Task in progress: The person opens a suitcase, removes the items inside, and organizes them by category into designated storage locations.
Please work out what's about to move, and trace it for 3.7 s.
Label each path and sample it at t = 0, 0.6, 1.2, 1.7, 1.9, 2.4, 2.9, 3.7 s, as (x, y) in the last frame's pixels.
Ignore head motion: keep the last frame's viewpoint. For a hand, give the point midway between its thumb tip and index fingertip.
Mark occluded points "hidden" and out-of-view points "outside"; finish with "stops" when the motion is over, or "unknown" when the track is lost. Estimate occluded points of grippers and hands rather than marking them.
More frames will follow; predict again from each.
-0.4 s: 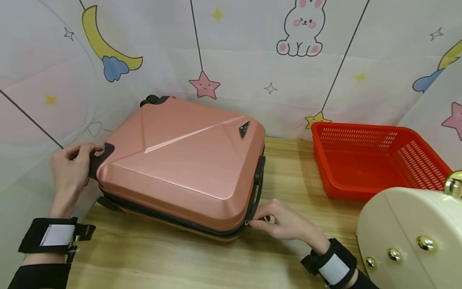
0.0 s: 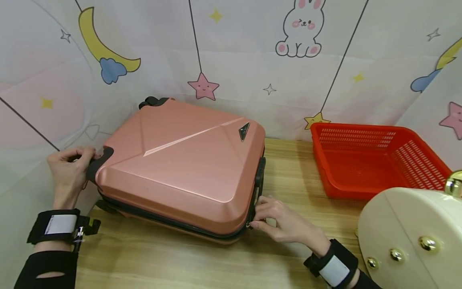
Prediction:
left hand: (94, 153) (107, 141) (225, 222) (236, 218) (238, 215) (237, 214) (237, 211) (231, 222)
right hand: (246, 225) (251, 221) (245, 226) (245, 229) (243, 230) (249, 228) (249, 228) (266, 160)

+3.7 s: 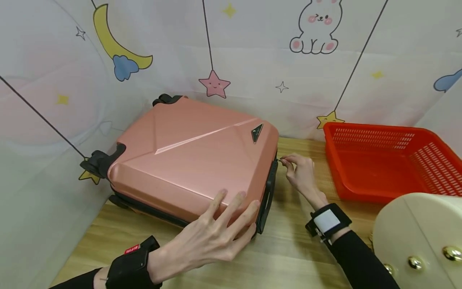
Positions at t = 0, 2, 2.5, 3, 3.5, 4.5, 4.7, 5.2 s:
left hand: (243, 222) (240, 227) (240, 226) (241, 229) (233, 225) (186, 172) (141, 163) (127, 170)

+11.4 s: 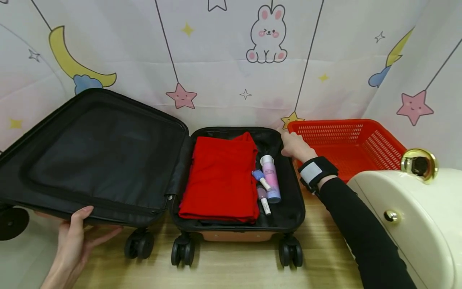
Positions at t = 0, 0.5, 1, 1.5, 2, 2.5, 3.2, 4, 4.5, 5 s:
left hand: (89, 199) (95, 204) (100, 208) (110, 222) (150, 190) (196, 157) (207, 140) (213, 145) (212, 147) (215, 140)
right hand: (276, 146) (277, 147) (279, 146) (280, 142) (293, 144) (294, 148) (293, 149) (291, 144) (273, 137) (266, 146)

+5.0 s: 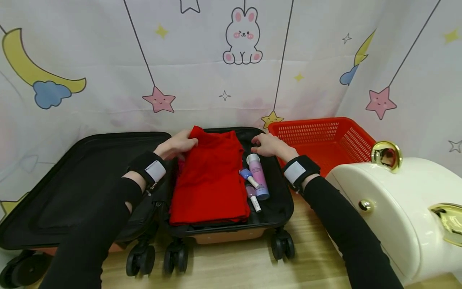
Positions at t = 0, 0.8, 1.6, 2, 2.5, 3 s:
red folded shirt: (211, 176) (211, 170) (210, 174) (209, 171) (209, 143) (208, 87)
left hand: (196, 142) (199, 130) (185, 140) (191, 143) (195, 95) (180, 59)
right hand: (247, 146) (238, 145) (226, 140) (224, 133) (233, 111) (233, 120)

